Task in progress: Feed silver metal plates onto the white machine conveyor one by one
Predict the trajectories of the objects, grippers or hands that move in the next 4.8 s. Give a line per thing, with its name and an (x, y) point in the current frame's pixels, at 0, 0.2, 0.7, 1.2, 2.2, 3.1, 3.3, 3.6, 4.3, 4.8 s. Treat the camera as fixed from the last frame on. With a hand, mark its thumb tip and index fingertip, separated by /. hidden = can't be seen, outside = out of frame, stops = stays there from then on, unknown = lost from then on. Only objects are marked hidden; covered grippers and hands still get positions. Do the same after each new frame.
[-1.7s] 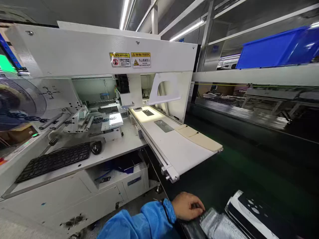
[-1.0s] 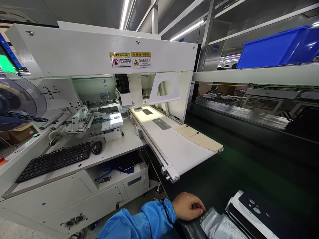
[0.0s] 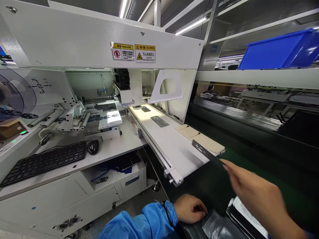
silver metal plate: (205, 164) (186, 148) (181, 144) (184, 145) (181, 138) (178, 136) stops
bunch of silver metal plates: (222, 229) (222, 229) (222, 229) (222, 229) (222, 229) (222, 229) (222, 229) (222, 229) outside outside

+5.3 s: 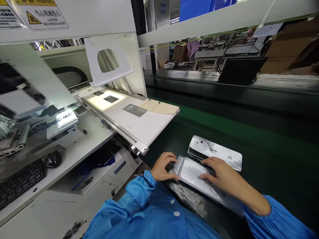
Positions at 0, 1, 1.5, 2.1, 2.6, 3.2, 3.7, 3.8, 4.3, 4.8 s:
bunch of silver metal plates: (204, 179) (197, 166) (169, 153) (168, 150) (169, 152) (170, 149) (169, 150) (169, 149) (168, 150) (167, 145)
left hand: (181, 180)/(178, 163) (190, 193)/(178, 152) (171, 159)/(169, 146) (170, 164)/(172, 146) (172, 164)/(174, 147) (171, 160)/(177, 148) (170, 159)/(177, 152) (170, 159)/(178, 151) (169, 160)/(175, 145) (167, 156)/(174, 149)
right hand: (202, 173)/(199, 164) (198, 155)/(195, 152) (173, 143)/(172, 138) (176, 138)/(169, 140) (174, 142)/(170, 143) (174, 133)/(173, 138) (173, 137)/(170, 143) (175, 138)/(170, 141) (175, 138)/(168, 142) (171, 131)/(170, 133)

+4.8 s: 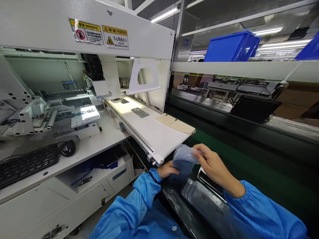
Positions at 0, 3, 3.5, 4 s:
silver metal plate: (241, 187) (241, 187) (229, 180) (186, 135)
bunch of silver metal plates: (183, 163) (180, 173) (182, 177) (184, 178)
left hand: (181, 175)/(188, 169) (184, 184)/(188, 181) (182, 188)/(188, 178) (181, 188)/(187, 177)

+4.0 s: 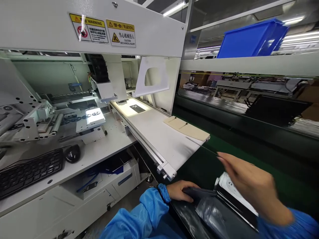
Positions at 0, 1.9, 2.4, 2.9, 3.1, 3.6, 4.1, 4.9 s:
silver metal plate: (205, 147) (159, 123) stops
bunch of silver metal plates: (199, 194) hidden hidden (193, 194) (194, 187) (195, 192) (217, 186) (219, 192)
right hand: (223, 164)/(217, 157) (161, 140)/(160, 131) (161, 141)/(161, 131) (168, 137)/(167, 130) (189, 157)/(186, 156) (206, 187)/(197, 185) (252, 206)/(233, 196) (280, 214)/(272, 215)

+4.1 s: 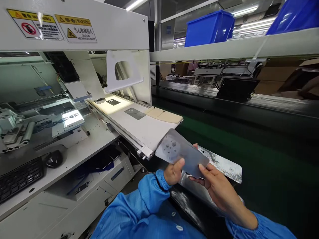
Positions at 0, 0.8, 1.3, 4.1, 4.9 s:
bunch of silver metal plates: (182, 153) (186, 158) (186, 169) hidden (171, 162)
silver metal plate: hidden (209, 149) (189, 158) (143, 117) (139, 115)
left hand: (186, 159)/(195, 151) (183, 151)/(185, 149) (184, 154)/(185, 152) unknown
right hand: (202, 160)/(194, 158) (221, 160)/(220, 164) (199, 173)/(201, 155) (140, 131)/(145, 123) (179, 150)/(179, 135)

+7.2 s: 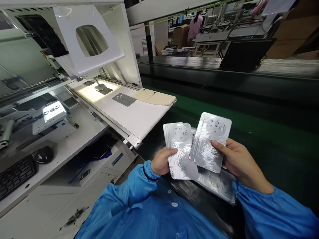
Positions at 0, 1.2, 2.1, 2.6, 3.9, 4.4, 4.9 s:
bunch of silver metal plates: (180, 151) (192, 151) (191, 160) (183, 157) (213, 146) (211, 144) (211, 144)
silver metal plate: hidden hidden hidden hidden (214, 144) (212, 141) (190, 114)
left hand: (180, 150)/(184, 147) (186, 151)/(188, 147) (197, 169)/(198, 159) (187, 163)/(188, 150) (198, 152)/(205, 138) (175, 145)/(174, 146) (169, 153)/(169, 155)
right hand: (209, 141)/(207, 140) (205, 147)/(204, 142) (192, 154)/(190, 142) (187, 160)/(191, 153) (225, 157)/(223, 147) (218, 152)/(210, 145) (202, 127)/(200, 121)

